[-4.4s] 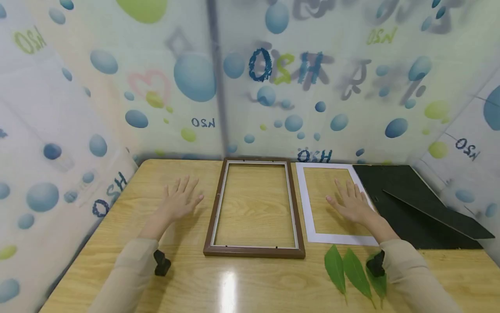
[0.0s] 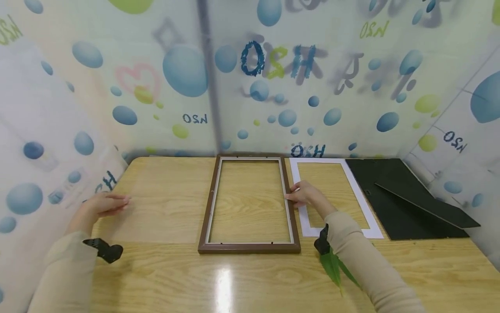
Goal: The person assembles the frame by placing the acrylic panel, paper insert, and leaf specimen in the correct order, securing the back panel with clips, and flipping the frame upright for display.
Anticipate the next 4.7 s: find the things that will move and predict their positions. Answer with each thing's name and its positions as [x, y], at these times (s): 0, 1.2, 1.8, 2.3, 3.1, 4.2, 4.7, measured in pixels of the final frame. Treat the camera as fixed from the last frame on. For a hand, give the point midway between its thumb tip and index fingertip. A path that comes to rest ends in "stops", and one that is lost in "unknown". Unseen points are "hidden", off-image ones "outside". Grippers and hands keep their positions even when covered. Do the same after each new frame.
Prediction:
clear acrylic panel: [160, 198] hidden [167, 191] [191, 190] [218, 191] [237, 193] [242, 194]

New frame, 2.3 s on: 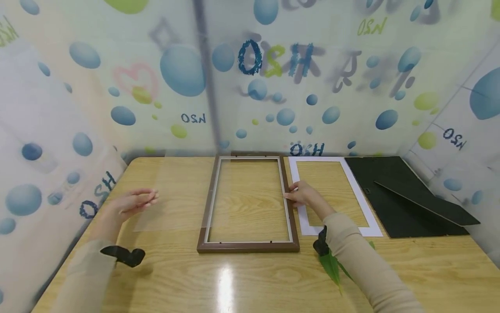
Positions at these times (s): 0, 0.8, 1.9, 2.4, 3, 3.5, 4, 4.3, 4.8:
clear acrylic panel: [190, 190] [217, 190] [235, 192] [241, 193] [243, 194] [245, 195] stops
left hand: [151, 194] [178, 194] [197, 196] [202, 196] [207, 196] [208, 197] [209, 198] stops

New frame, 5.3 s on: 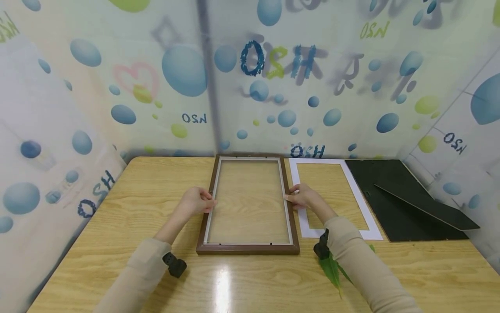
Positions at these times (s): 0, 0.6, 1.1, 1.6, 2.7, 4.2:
right hand: [282, 195] [282, 194] [282, 195] [283, 196] [292, 198] [352, 201]

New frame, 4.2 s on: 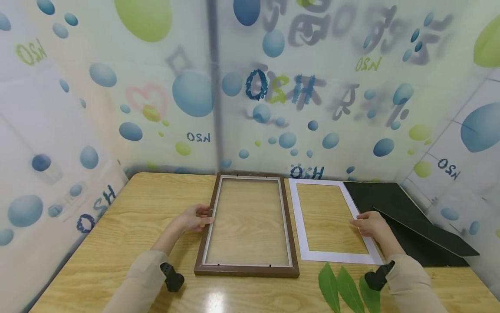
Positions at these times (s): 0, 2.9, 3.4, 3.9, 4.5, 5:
white paper mat insert: [328, 219] hidden hidden hidden [330, 209] [339, 206]

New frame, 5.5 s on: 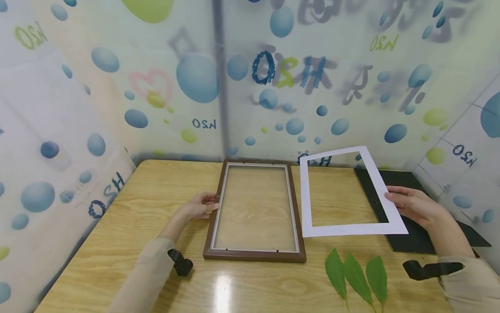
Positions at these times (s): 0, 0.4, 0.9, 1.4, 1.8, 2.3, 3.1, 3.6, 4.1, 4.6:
white paper mat insert: [345, 194] [330, 193] [321, 200] [311, 201] [309, 202] [306, 205] [287, 205] [275, 204] [263, 203] [256, 204]
right hand: [380, 192] [360, 193] [352, 197] [342, 199] [338, 203] [334, 208] [315, 209] [304, 208] [295, 208] [286, 209]

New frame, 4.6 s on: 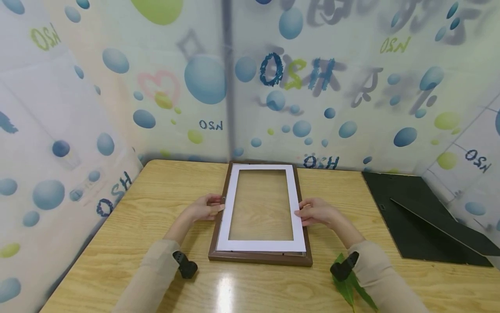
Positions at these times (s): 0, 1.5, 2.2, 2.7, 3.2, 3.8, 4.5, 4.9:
green leaf: [341, 280] [341, 280] [341, 280] [343, 279] [341, 277] [334, 257] [314, 226] [296, 210]
right hand: [292, 212] [298, 211] [325, 241] [339, 258] [343, 263] [338, 243] [317, 216] [299, 203]

